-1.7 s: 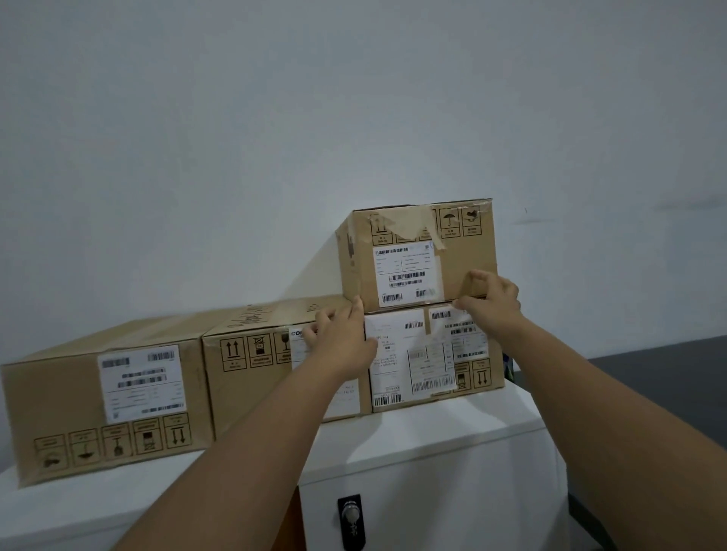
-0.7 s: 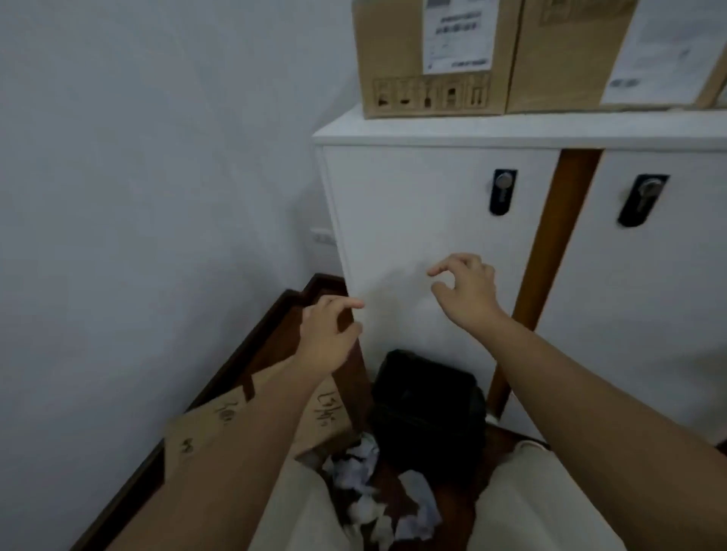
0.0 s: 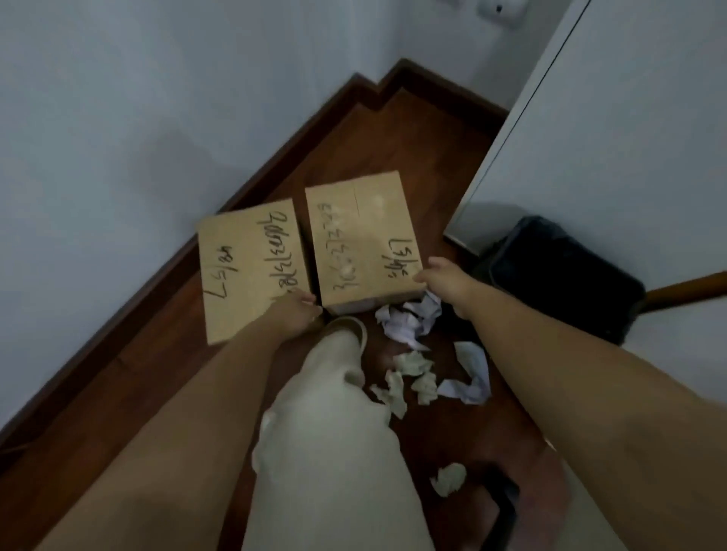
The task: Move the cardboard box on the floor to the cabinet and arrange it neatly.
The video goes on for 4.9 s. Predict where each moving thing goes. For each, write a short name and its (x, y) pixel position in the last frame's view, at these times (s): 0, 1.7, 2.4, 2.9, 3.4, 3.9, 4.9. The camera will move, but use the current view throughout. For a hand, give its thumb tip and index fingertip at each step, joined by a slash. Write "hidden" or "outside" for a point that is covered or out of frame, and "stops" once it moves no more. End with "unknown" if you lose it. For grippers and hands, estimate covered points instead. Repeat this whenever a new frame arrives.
cardboard box marked 54/57: (363, 241) outside hidden hidden hidden hidden hidden
left hand: (326, 314)/(315, 305) outside unknown
right hand: (419, 280)/(424, 269) (726, 106)/(689, 116) unknown

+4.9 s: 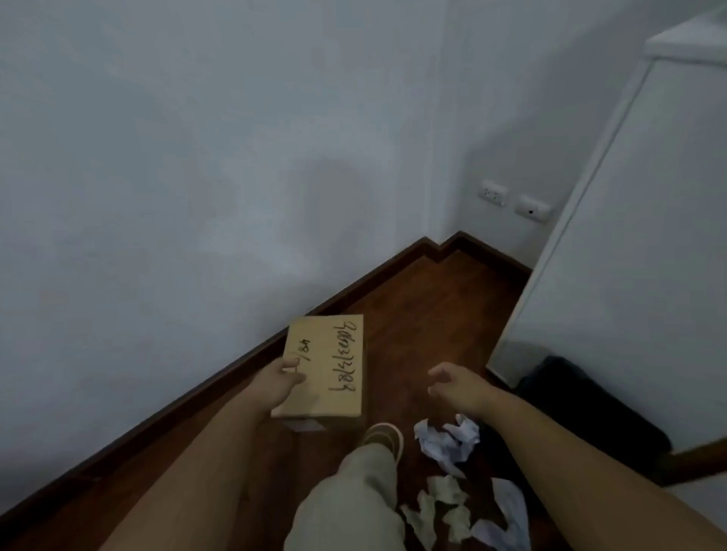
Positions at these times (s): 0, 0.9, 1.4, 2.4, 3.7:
cardboard box marked 48/57: (325, 370) (319, 363) (312, 365) (349, 168) outside
left hand: (305, 378)/(298, 373) (292, 425)/(264, 413) (286, 392)/(254, 398) (290, 207)/(244, 192) outside
right hand: (427, 390)/(428, 377) (340, 412)/(346, 406) (330, 407)/(334, 403) (419, 229)/(450, 190) unknown

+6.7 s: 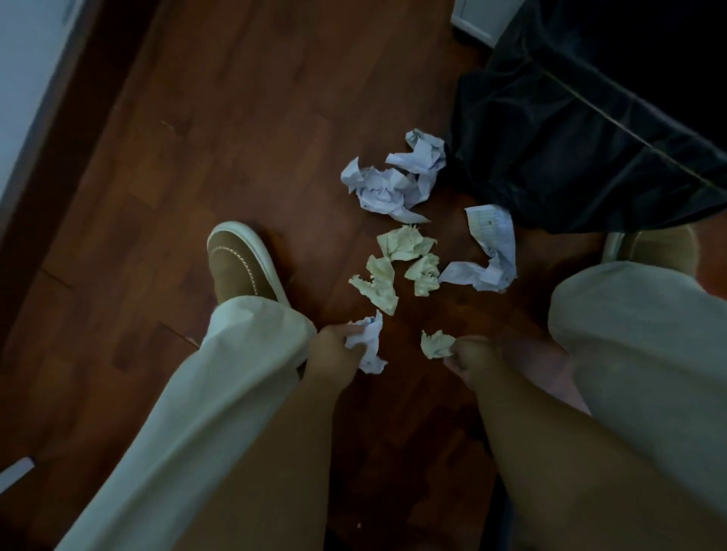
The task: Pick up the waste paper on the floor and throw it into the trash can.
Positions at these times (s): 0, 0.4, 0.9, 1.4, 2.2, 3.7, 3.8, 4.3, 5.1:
small crumpled white paper: (368, 343) (378, 180) (705, 3) (593, 110) (593, 110) (593, 110) (593, 110) (593, 110) hidden
crumpled yellow paper: (437, 344) (451, 315) outside (650, 113) (650, 113) hidden hidden hidden hidden
crumpled yellow paper: (376, 284) (376, 284) (376, 284) (376, 284) (378, 314) (585, 51) stops
long crumpled white paper: (488, 252) (488, 252) (488, 252) (488, 252) (471, 261) (678, 89) stops
crumpled yellow paper: (406, 242) (406, 242) (406, 242) (406, 242) (406, 242) (396, 255) (394, 263) (386, 198) (579, 86)
crumpled yellow paper: (424, 274) (424, 274) (424, 274) (424, 274) (424, 274) (421, 271) (419, 274) (455, 232) (689, 90)
left hand: (362, 343)/(360, 329) (376, 196)/(381, 175) outside (405, 265)/(400, 256) (370, 305)/(377, 303) (385, 284)/(400, 279) (377, 294)/(398, 280) (368, 211)/(386, 215) (379, 119)/(400, 108)
right hand: (446, 350)/(444, 346) (474, 298)/(468, 298) outside (508, 261)/(497, 258) (479, 280)/(478, 273) (411, 284)/(429, 257) (404, 284)/(421, 260) (464, 234)/(458, 226) (546, 191)/(523, 188)

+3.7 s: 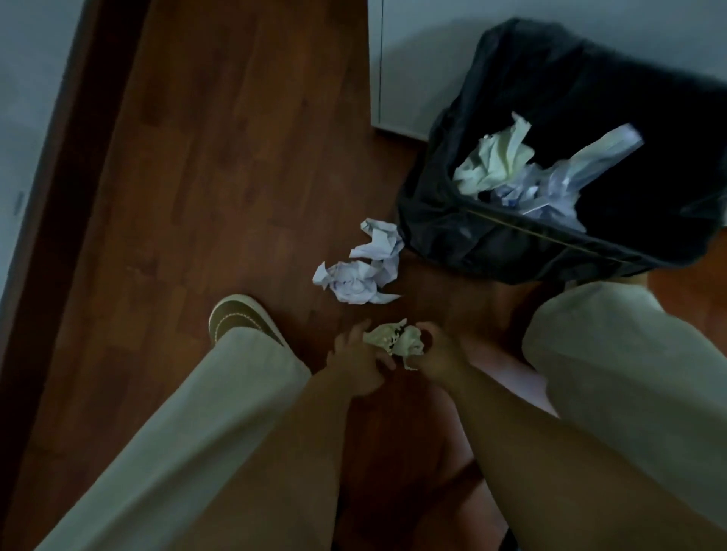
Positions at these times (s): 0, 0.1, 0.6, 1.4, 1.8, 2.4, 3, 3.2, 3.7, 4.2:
trash can with black liner: (568, 159) (568, 159) (568, 159) (568, 159) (568, 159) (568, 159) (568, 159) (568, 159) (545, 208) outside
crumpled yellow paper: (384, 336) (383, 340) (361, 297) (496, 182) (496, 182) (496, 182) hidden hidden hidden hidden
crumpled yellow paper: (410, 342) (410, 343) (431, 312) (582, 182) (582, 182) (582, 182) hidden hidden hidden hidden
crumpled white paper: (352, 282) (352, 282) (352, 282) (352, 282) (343, 277) (335, 279) outside (670, 106) (606, 175) outside
crumpled white paper: (381, 244) (381, 244) (381, 244) (381, 244) (377, 247) (414, 315) outside outside (715, 169) outside
left hand: (382, 374)/(395, 363) (378, 383)/(393, 360) (350, 329)/(366, 326) (339, 261)/(354, 246) (357, 317)/(364, 283) (324, 293)/(315, 281) outside (623, 37)/outside (479, 197)/(458, 185) outside
right hand: (405, 365)/(414, 330) (399, 364)/(408, 333) (441, 328)/(434, 322) (500, 306)/(480, 304) (366, 276)/(376, 238) (411, 317)/(400, 303) outside outside (687, 280)/(682, 256) outside

